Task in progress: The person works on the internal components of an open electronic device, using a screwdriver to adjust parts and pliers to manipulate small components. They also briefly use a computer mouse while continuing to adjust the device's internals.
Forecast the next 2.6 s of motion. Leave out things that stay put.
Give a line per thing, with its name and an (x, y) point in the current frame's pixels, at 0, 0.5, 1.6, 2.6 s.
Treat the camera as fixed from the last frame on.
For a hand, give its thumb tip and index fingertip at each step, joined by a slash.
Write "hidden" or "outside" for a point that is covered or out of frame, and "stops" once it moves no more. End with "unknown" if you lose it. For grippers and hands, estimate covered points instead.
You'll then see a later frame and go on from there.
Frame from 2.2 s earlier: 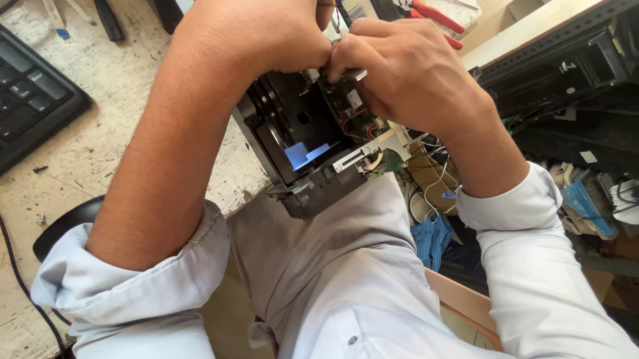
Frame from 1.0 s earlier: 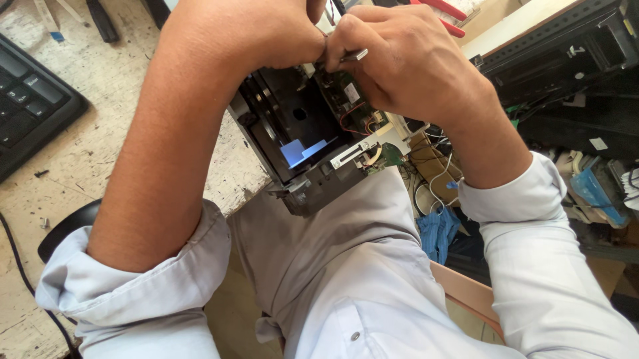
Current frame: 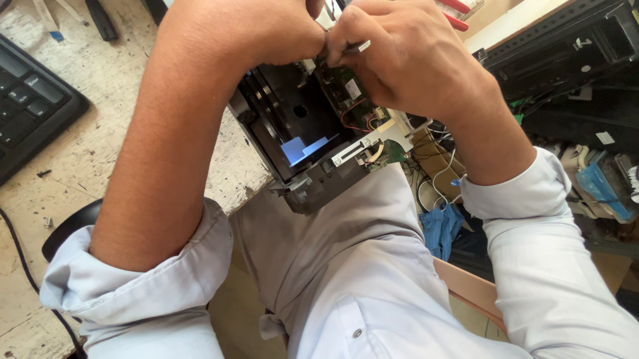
right hand: (356, 53)/(348, 52) (360, 54)/(352, 50) (353, 55)/(351, 52) (362, 65)/(343, 55)

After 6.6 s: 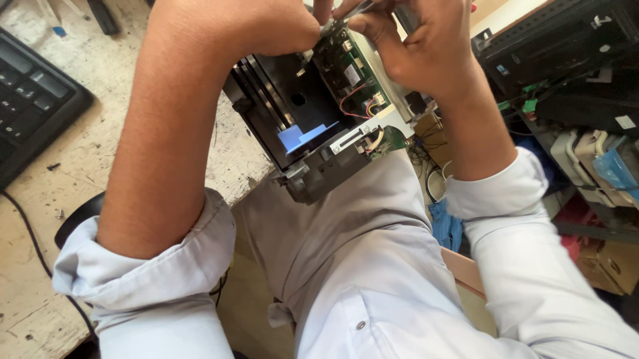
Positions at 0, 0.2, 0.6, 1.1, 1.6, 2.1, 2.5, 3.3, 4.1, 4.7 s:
metal tweezers: (346, 17) (351, 19) (363, 13) (363, 11) (361, 7) stops
right hand: (356, 15)/(357, 12) (362, 15)/(362, 14) (370, 13)/(375, 11) (371, 15)/(379, 10) (368, 13)/(374, 7) (367, 13)/(372, 8) (366, 12)/(374, 7) (366, 13)/(369, 9) stops

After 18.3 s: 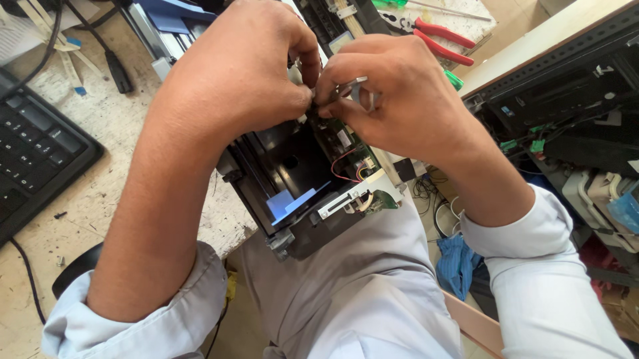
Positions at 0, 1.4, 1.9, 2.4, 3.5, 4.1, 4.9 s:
metal tweezers: (341, 89) (350, 97) (348, 94) (354, 92) (369, 97) (372, 94) (343, 108)
right hand: (336, 106)/(325, 99) (343, 106)/(341, 104) (340, 111)/(343, 105) (346, 109)/(346, 105) (366, 98)/(365, 104) (357, 99)/(362, 107) (357, 116)/(339, 114)

